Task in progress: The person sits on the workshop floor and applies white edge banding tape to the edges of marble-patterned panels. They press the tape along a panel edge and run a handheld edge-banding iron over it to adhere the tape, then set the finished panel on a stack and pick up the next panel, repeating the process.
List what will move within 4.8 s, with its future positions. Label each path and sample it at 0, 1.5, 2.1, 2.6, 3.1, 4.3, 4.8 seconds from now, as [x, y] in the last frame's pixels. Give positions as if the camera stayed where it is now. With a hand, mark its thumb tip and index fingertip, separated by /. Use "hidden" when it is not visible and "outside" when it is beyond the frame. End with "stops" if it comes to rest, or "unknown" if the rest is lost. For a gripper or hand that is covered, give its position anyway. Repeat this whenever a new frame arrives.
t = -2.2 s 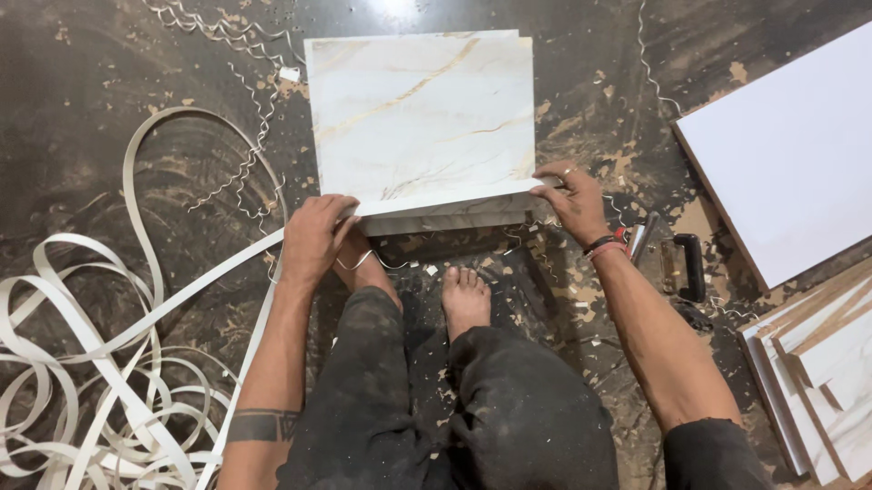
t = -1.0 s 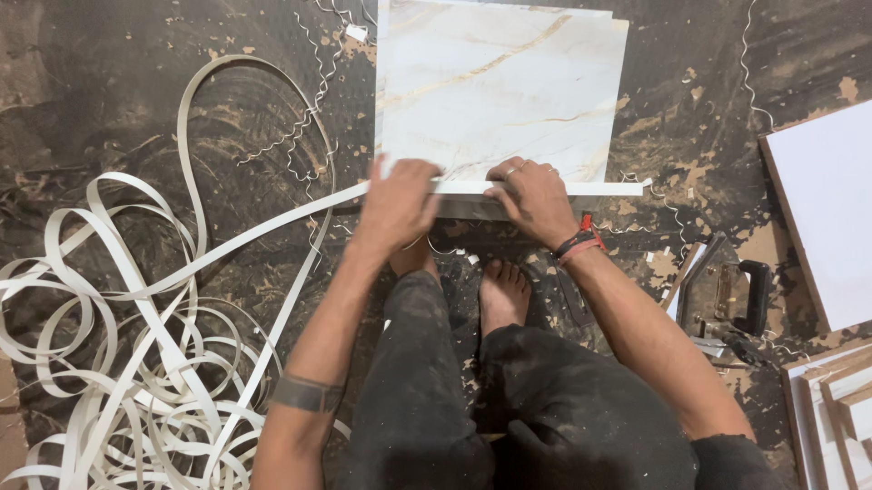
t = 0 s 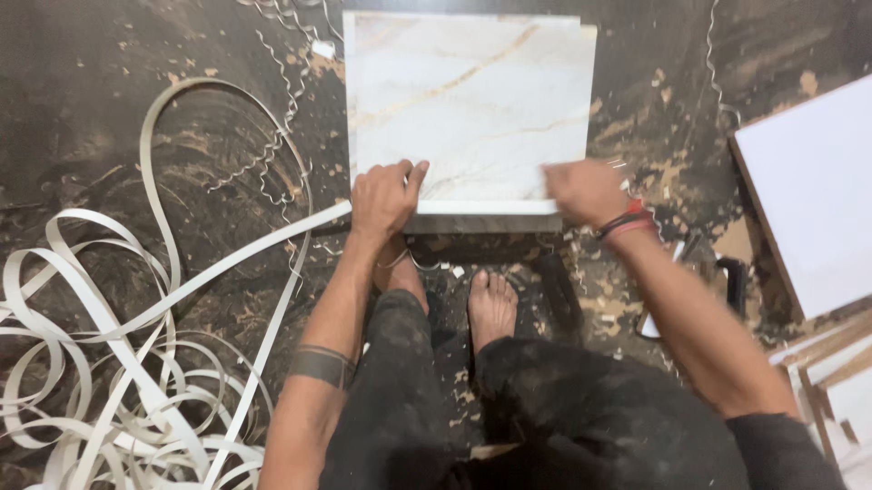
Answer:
left hand: [424, 162]/[410, 178] [403, 207]/[398, 185] [397, 221]/[391, 193] [402, 212]/[395, 180] [435, 206]/[435, 181] [434, 202]/[437, 186] [434, 204]/[437, 188]
right hand: [532, 156]/[545, 189] [540, 156]/[552, 172] [542, 164]/[555, 160] [650, 132]/[634, 145] [616, 197]/[609, 198] [618, 190]/[612, 193] [615, 185]/[608, 184]

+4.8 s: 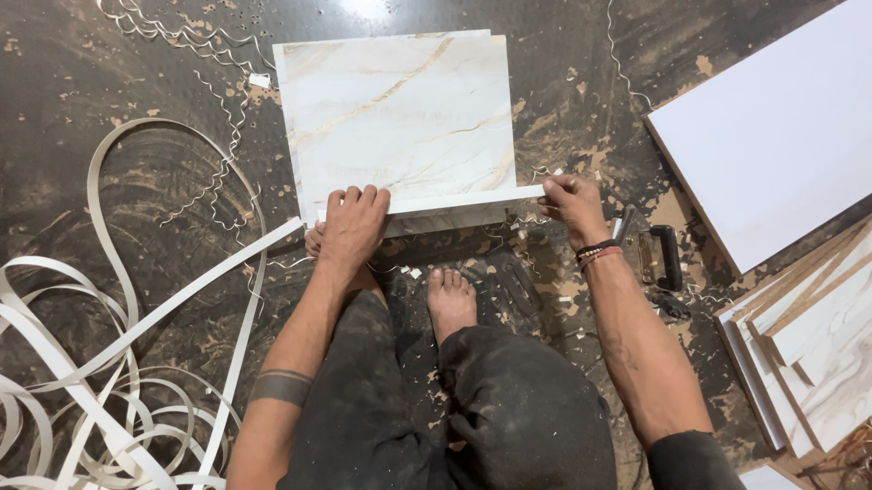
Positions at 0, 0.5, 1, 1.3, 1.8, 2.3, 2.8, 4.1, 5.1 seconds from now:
narrow marble-patterned panel: [422, 208] [422, 210] [416, 213] [418, 211] [431, 210] [427, 194] [364, 242] [375, 249] [373, 249]
dark flat scraper blade: [519, 284] [519, 284] hidden hidden hidden hidden [515, 277] [490, 229] [509, 233]
left hand: [382, 214]/[382, 197] [381, 217]/[381, 199] [378, 217]/[379, 207] [375, 213]/[376, 204] [398, 242]/[388, 197] [422, 216]/[412, 173] [277, 235]/[276, 224] [286, 252]/[267, 228] [275, 240]/[267, 222]
right hand: [544, 175]/[539, 175] [544, 180]/[542, 181] [414, 182]/[426, 142] [424, 199]/[429, 159] [489, 213]/[466, 209] [463, 222]/[463, 186] [498, 273]/[516, 252] [486, 216]/[485, 202] [509, 220]/[501, 204]

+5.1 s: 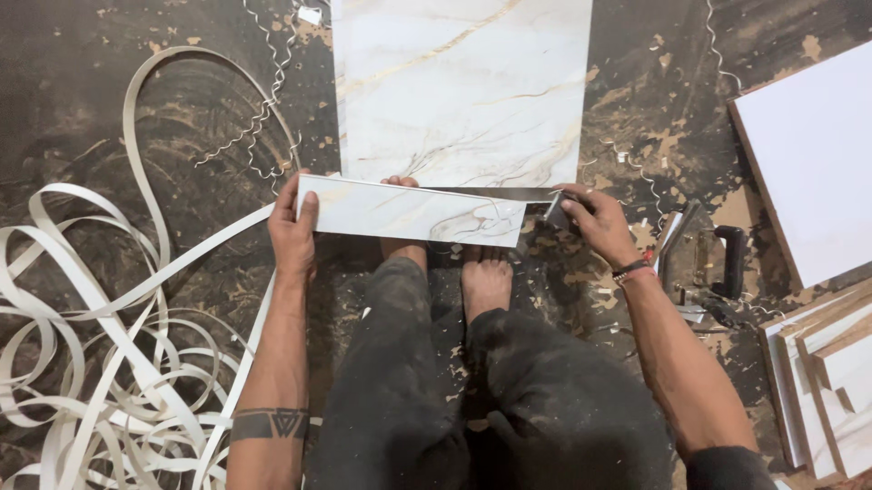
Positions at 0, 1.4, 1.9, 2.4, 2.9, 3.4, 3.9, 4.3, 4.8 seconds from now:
narrow marble-patterned panel: [411, 212] [430, 173] [449, 156] [477, 174] [457, 195] [817, 326] outside outside outside
dark flat scraper blade: [560, 212] [605, 159] [527, 110] [590, 133] [574, 206] [563, 260] stops
left hand: [312, 191]/[304, 171] [352, 170]/[309, 126] [400, 153]/[352, 84] [409, 169]/[371, 103] [385, 180]/[366, 141] [389, 197]/[392, 176] [404, 136]/[380, 139] [385, 150]/[361, 146] [398, 155]/[376, 142]
right hand: [562, 199]/[555, 180] [550, 160]/[541, 155] [468, 122]/[456, 124] [606, 83]/[594, 86] [514, 252]/[550, 194] [722, 362]/[752, 380] [865, 379]/outside [811, 334]/[871, 368] [805, 342]/[869, 348]

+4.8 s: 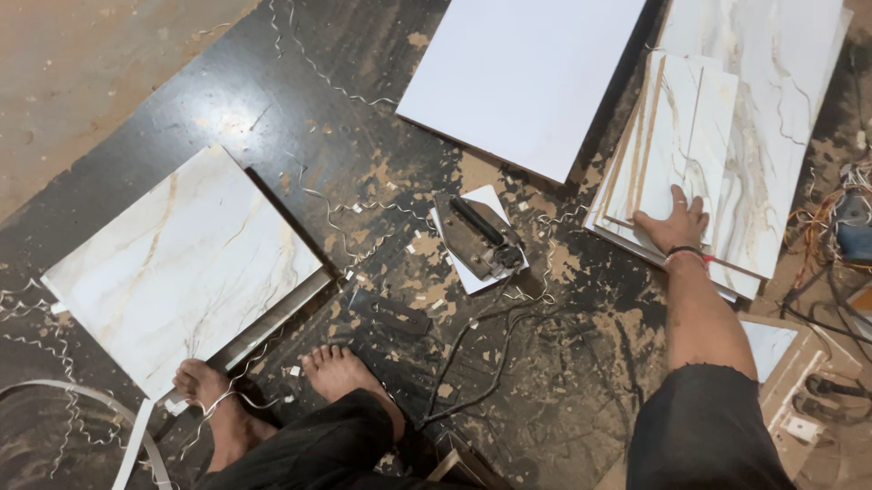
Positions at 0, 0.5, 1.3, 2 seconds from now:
long white edge banding tape: [128, 463] [128, 463] outside outside
large marble-patterned panel: [184, 272] [184, 272] [184, 272] [221, 283]
left hand: [196, 351]/[184, 350] [180, 455]/[187, 430] [169, 432]/[172, 432] [164, 479]/[161, 472]
right hand: [629, 213]/[678, 176] [440, 264]/[435, 247] [324, 271]/[279, 248] [341, 303]/[294, 298]

